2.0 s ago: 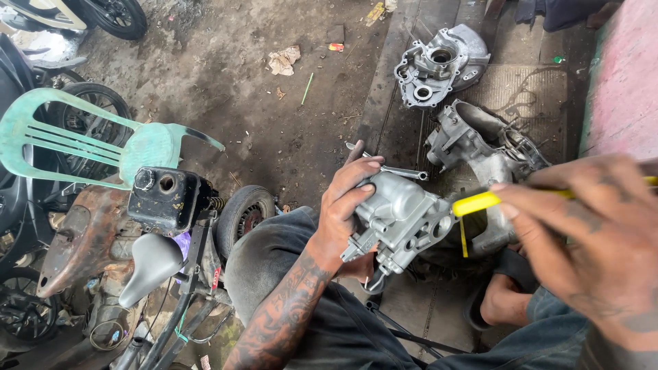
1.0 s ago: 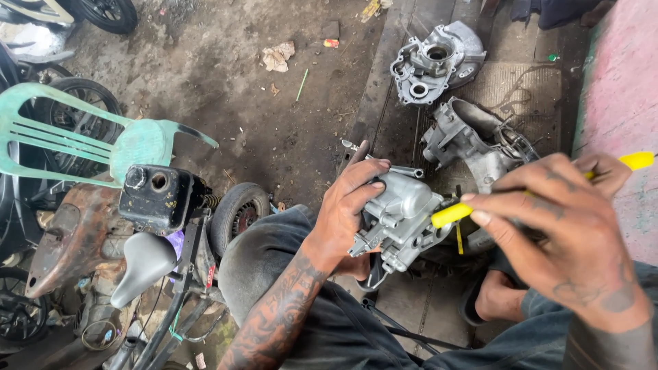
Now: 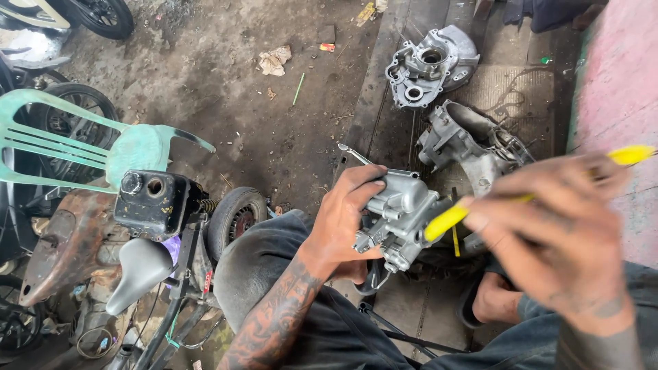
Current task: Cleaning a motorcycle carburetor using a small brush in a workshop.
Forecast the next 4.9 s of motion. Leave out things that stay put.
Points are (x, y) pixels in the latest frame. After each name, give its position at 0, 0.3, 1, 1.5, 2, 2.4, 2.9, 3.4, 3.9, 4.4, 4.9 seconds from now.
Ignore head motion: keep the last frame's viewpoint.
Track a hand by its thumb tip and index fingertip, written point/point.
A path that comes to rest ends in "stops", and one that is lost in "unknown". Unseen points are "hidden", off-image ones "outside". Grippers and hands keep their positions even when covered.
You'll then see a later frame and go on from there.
silver metal carburetor: (399, 216) (411, 222) (415, 226) (416, 225) (422, 227) (413, 211) (406, 202) (405, 196) (402, 190) (396, 188) (424, 212)
yellow-handled cleaning brush: (538, 192) (518, 187) (509, 184) (526, 178) (546, 167) (474, 232) (454, 217) (455, 225) (455, 221) (455, 222) (465, 190)
left hand: (401, 240)/(379, 184) (411, 237)/(400, 186) (415, 245)/(402, 186) (417, 243)/(400, 190) (424, 248)/(408, 193) (408, 218)/(391, 184) (404, 216)/(384, 177) (407, 208)/(386, 176) (401, 201)/(386, 172) (398, 202)/(380, 168) (418, 213)/(412, 189)
right hand: (478, 215)/(475, 213) (457, 213)/(445, 204) (456, 210)/(451, 200) (483, 207)/(477, 196) (507, 169)/(502, 155) (458, 236)/(447, 208) (443, 207)/(437, 191) (436, 212)/(434, 198) (437, 212)/(431, 196) (432, 215)/(429, 195) (454, 181)/(453, 159)

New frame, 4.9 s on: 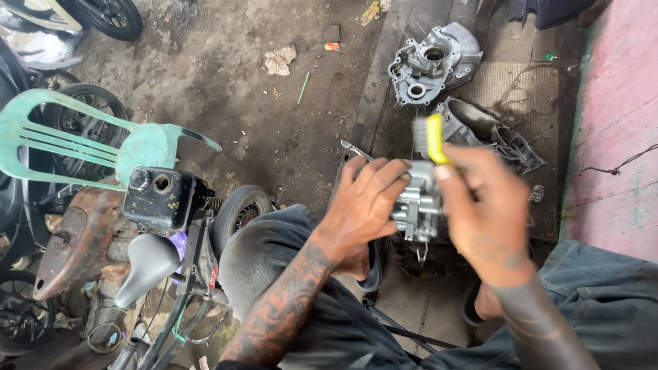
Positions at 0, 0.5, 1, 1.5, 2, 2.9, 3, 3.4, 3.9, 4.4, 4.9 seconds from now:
silver metal carburetor: (415, 202) (411, 211) (413, 218) (407, 216) (408, 207) (420, 206) (422, 205) (416, 206) (406, 208) (416, 211) (417, 206)
yellow-handled cleaning brush: (454, 180) (542, 187) (526, 173) (516, 177) (529, 162) (505, 180) (510, 169) (542, 153) (506, 165) (501, 167) (536, 157)
left hand: (410, 204)/(403, 180) (403, 228)/(395, 177) (415, 241)/(405, 180) (407, 238)/(404, 184) (412, 223)/(399, 175) (393, 232)/(404, 178) (395, 234)/(405, 177) (384, 230)/(398, 179) (414, 240)/(390, 181) (410, 231)/(401, 179) (385, 229)/(404, 175)
right hand: (443, 171)/(443, 150) (511, 195)/(481, 198) (483, 184)/(466, 191) (473, 197)/(458, 203) (478, 180)/(472, 168) (443, 192)/(438, 195) (451, 190)/(446, 196) (485, 172)/(483, 171) (467, 183)/(452, 178) (466, 187)/(449, 185) (491, 177)/(472, 178)

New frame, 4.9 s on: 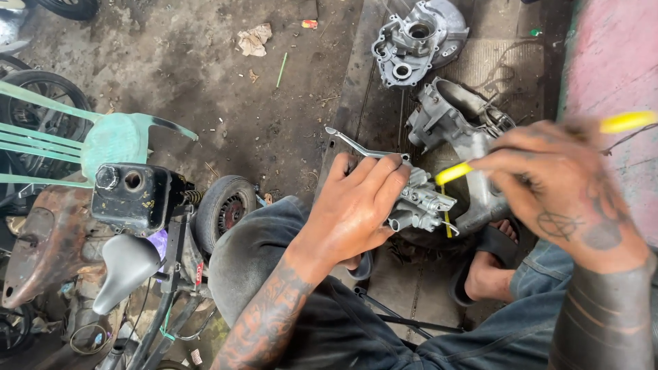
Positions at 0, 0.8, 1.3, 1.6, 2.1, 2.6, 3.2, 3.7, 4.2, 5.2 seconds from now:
silver metal carburetor: (416, 202) (408, 191) (415, 183) (413, 185) (412, 183) (387, 188) (380, 191) (388, 213) (368, 205) (441, 228)
yellow-handled cleaning brush: (545, 148) (492, 163) (503, 161) (504, 158) (576, 136) (541, 153) (573, 153) (530, 222) (519, 182) (556, 355)
left hand: (381, 227)/(402, 171) (380, 208)/(396, 161) (381, 197)/(401, 160) (379, 195)/(398, 165) (376, 201)/(394, 159) (402, 223)/(357, 160) (342, 190)/(375, 172) (363, 183)/(407, 200) (334, 186)/(376, 184) (373, 224)/(464, 149)
right hand: (495, 170)/(475, 172) (452, 176)/(442, 175) (456, 179)/(440, 182) (460, 180)/(449, 177) (508, 143)/(500, 149) (499, 159)/(495, 140) (521, 153)/(510, 139) (503, 257)/(474, 249) (473, 198)/(461, 188) (541, 344)/(542, 289)

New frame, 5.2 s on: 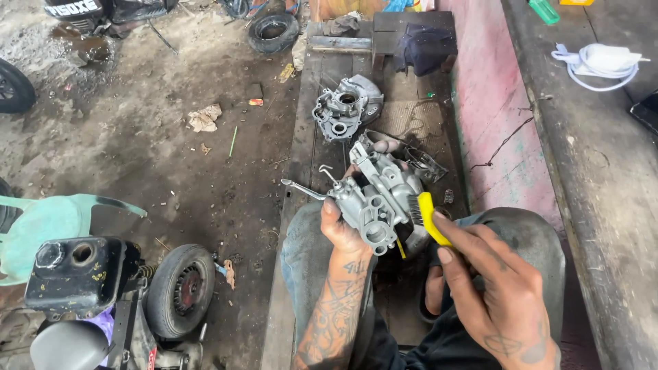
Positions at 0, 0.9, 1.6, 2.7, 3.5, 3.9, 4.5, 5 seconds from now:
silver metal carburetor: (375, 200) (370, 224) (351, 228) (355, 228) (358, 225) (363, 228) (342, 223) (333, 221)
yellow-handled cleaning brush: (458, 257) (496, 166) (382, 139) (383, 120) (396, 117) (402, 114) (400, 146) (394, 150)
left hand: (329, 203)/(379, 148) (329, 200)/(386, 174) (319, 186)/(383, 198) (322, 187)/(380, 204) (325, 186)/(372, 201) (330, 188)/(381, 205) (302, 218)/(340, 187) (296, 217)/(329, 183)
right hand: (448, 254)/(440, 218) (484, 185)/(465, 175) (367, 181)/(371, 199) (375, 175)/(365, 176) (384, 177)/(383, 172) (392, 178)/(386, 173) (375, 185)/(369, 186) (374, 182)/(358, 178)

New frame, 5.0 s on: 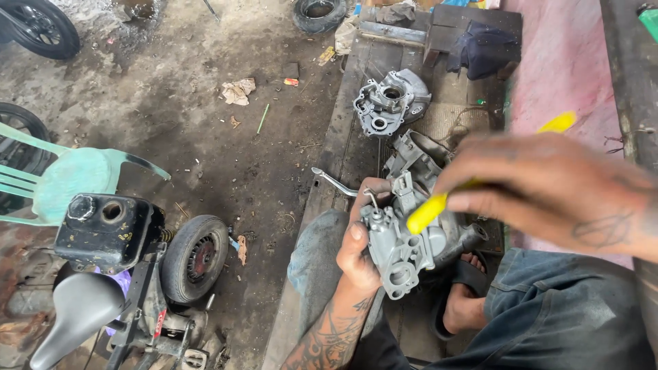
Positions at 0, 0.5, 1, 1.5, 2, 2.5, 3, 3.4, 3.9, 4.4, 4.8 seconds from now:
silver metal carburetor: (399, 238) (399, 232) (406, 235) (408, 236) (409, 234) (412, 242) (394, 258) (383, 253) (427, 254) (420, 256) (430, 247)
yellow-handled cleaning brush: (489, 173) (537, 125) (546, 126) (525, 158) (538, 169) (571, 176) (529, 220) (509, 261) (552, 201) (533, 182) (581, 173)
left hand: (362, 228)/(395, 193) (350, 219)/(389, 186) (385, 225)/(398, 188) (399, 238)/(398, 188) (416, 251)/(396, 187) (412, 271)/(398, 193) (355, 281)/(373, 215) (345, 269)/(354, 214) (389, 237)/(400, 202) (391, 220)/(414, 192) (402, 214)/(417, 185)
right hand: (457, 205)/(436, 195) (470, 164)/(462, 140) (468, 179)/(463, 166) (462, 197)/(459, 200) (474, 211)/(470, 216) (521, 211)/(514, 213) (506, 232)/(488, 213) (492, 287)/(480, 256) (513, 256)/(502, 230) (485, 220)/(508, 229) (519, 220)/(491, 215)

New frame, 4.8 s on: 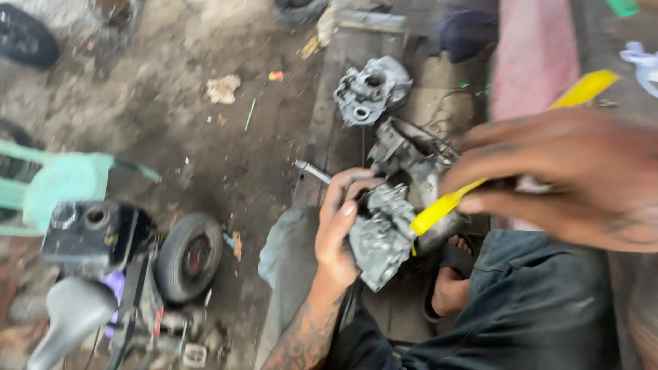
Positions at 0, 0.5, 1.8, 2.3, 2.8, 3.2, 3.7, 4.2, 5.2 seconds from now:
silver metal carburetor: (382, 234) (381, 231) (388, 228) (385, 227) (377, 223) (373, 227) (385, 226) (396, 230) (392, 226)
yellow-handled cleaning brush: (514, 152) (483, 138) (534, 145) (507, 106) (524, 110) (512, 112) (479, 144) (466, 150) (489, 127)
left hand: (350, 203)/(371, 173) (351, 200)/(374, 174) (358, 197)/(380, 171) (349, 191)/(383, 181) (337, 191)/(395, 194) (327, 197)/(384, 193) (359, 203)/(396, 191) (379, 223)/(388, 200) (377, 213)/(389, 188)
right hand: (460, 203)/(436, 199) (437, 199)/(417, 189) (484, 201)/(464, 193) (454, 154)/(448, 144) (464, 151)/(449, 128) (470, 135)/(476, 132) (439, 168)/(455, 167) (436, 168)/(451, 182) (440, 158)/(426, 152)

